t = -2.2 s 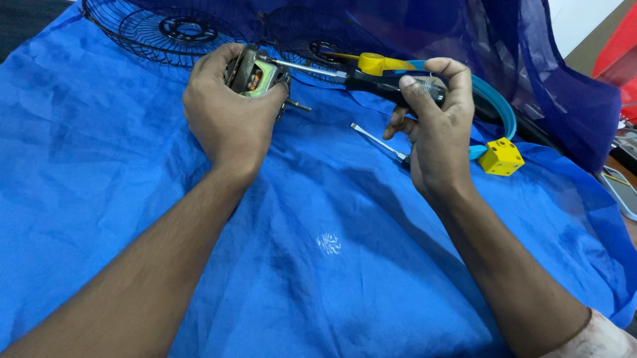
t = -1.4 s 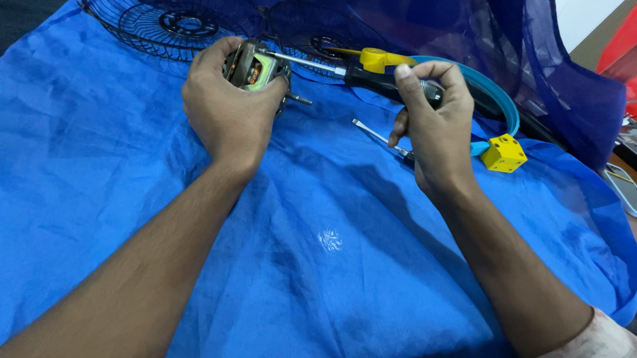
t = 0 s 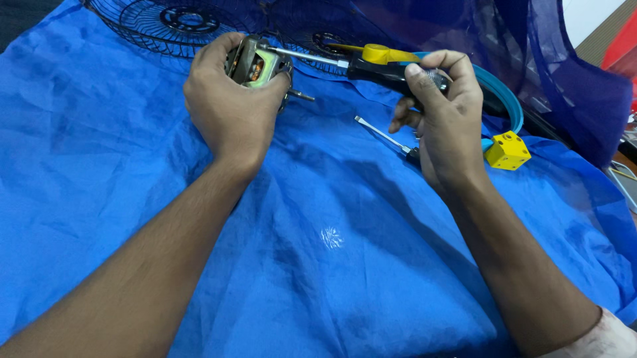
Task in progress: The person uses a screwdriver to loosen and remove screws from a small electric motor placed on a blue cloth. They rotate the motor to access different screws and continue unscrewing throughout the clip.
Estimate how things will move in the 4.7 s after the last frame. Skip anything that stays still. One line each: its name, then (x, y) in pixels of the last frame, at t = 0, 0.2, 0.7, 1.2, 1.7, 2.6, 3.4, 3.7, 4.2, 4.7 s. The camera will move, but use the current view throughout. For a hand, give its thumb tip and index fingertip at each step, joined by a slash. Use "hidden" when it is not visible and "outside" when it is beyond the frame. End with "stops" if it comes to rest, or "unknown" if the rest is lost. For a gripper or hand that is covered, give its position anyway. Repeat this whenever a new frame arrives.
right hand: (415, 62)/(422, 62) (413, 73)/(417, 72) (416, 72)/(424, 65) (407, 69)/(414, 75) (425, 66)/(410, 77) (433, 71)/(439, 60) (407, 76)/(407, 73) (405, 84)/(429, 61) (418, 58)/(403, 69) (404, 85)/(422, 64)

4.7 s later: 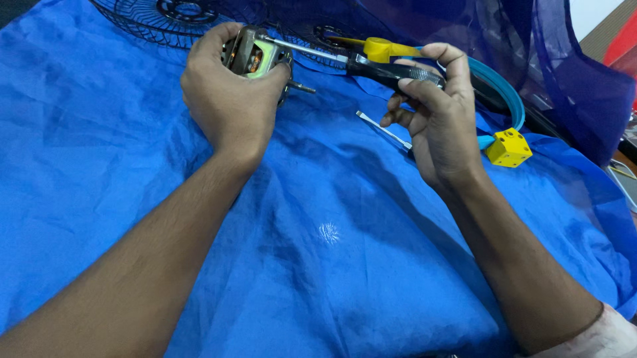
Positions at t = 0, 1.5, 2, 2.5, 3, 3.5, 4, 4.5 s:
right hand: (405, 79)/(424, 57) (412, 64)/(419, 59) (419, 71)/(417, 63) (423, 79)/(423, 55) (402, 80)/(415, 59) (420, 58)/(413, 63) (421, 75)/(426, 59) (418, 63)/(442, 42)

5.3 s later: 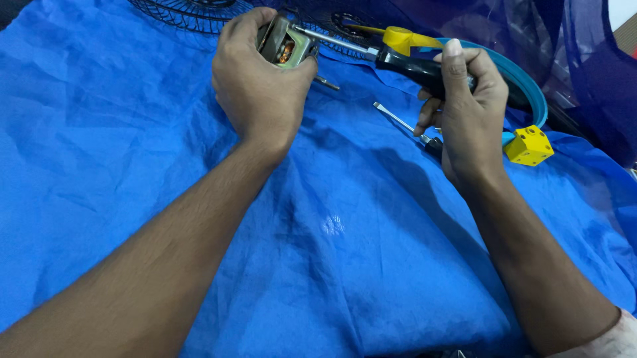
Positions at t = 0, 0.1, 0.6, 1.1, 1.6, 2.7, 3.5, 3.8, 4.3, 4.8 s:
left hand: (304, 56)/(270, 14) (302, 53)/(266, 14) (300, 55)/(270, 18) (301, 52)/(268, 15) (304, 46)/(269, 18) (307, 56)/(282, 21) (309, 53)/outside (306, 50)/outside (306, 52)/(261, 15) (304, 49)/(267, 18)
right hand: (451, 46)/(437, 59) (451, 58)/(448, 56) (445, 48)/(455, 36) (443, 57)/(438, 57) (425, 75)/(446, 45) (438, 74)/(442, 67) (422, 78)/(440, 55) (434, 66)/(436, 61) (432, 60)/(455, 47) (456, 47)/(444, 61)

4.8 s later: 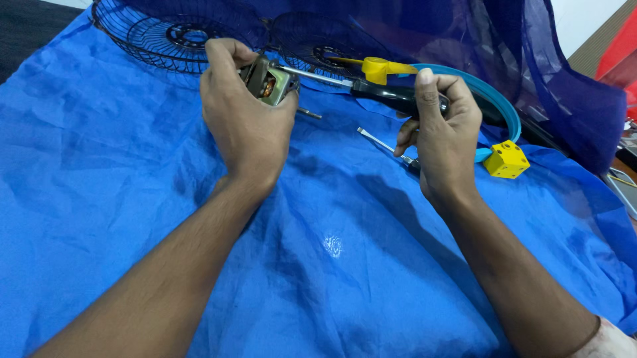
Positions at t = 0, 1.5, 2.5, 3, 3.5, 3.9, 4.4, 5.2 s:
large black-handled screwdriver: (362, 88) (357, 95) (363, 92) (358, 92) (362, 90) (358, 94) (363, 104) (362, 95)
left hand: (285, 81)/(247, 56) (288, 86)/(251, 63) (288, 82)/(256, 67) (285, 82)/(255, 69) (286, 85)/(256, 72) (288, 83)/(256, 71) (289, 86)/(262, 73) (287, 84)/(259, 76)
right hand: (425, 73)/(416, 86) (408, 93)/(399, 90) (396, 114)/(409, 82) (390, 113)/(400, 86) (405, 92)/(411, 73) (410, 88)/(393, 109) (408, 97)/(390, 113) (412, 93)/(398, 102)

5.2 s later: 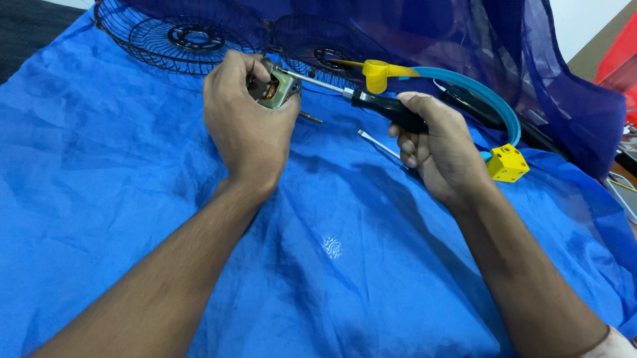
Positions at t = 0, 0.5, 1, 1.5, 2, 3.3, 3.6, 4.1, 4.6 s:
small metal electric motor: (272, 89) (274, 89) (273, 89) (275, 91) (275, 90) (275, 101) (273, 101) stops
left hand: (288, 87)/(261, 79) (288, 88)/(263, 78) (289, 87)/(263, 80) (288, 91)/(264, 81) (288, 88)/(264, 81) (275, 53)/(263, 58) (257, 60)/(258, 60) (254, 63)/(259, 63) (253, 63)/(259, 66)
right hand: (412, 97)/(398, 105) (404, 100)/(389, 104) (405, 93)/(397, 120) (403, 104)/(386, 119) (406, 99)/(391, 112) (391, 116)/(396, 103) (402, 100)/(401, 109) (413, 95)/(401, 108) (418, 97)/(403, 91)

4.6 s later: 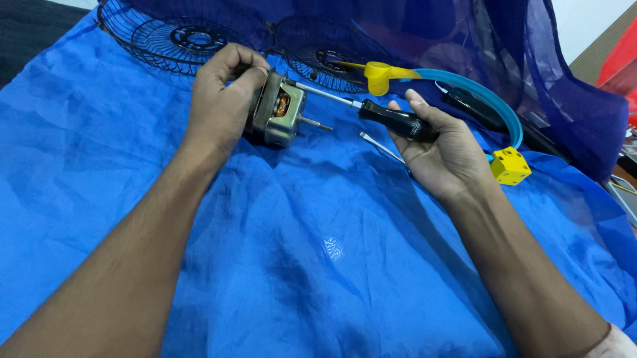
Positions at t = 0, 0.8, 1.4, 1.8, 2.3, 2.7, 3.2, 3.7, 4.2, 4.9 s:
large black-handled screwdriver: (369, 110) (375, 97) (372, 89) (368, 105) (373, 91) (372, 89) (376, 83) (371, 87) stops
right hand: (421, 103)/(407, 98) (445, 83)/(427, 92) (433, 97)/(438, 84) (432, 95)/(422, 98) (456, 86)/(438, 89) (452, 81)/(442, 87) (455, 74)/(445, 79) (452, 83)/(441, 78) (443, 81)/(431, 86) (444, 93)/(436, 84)

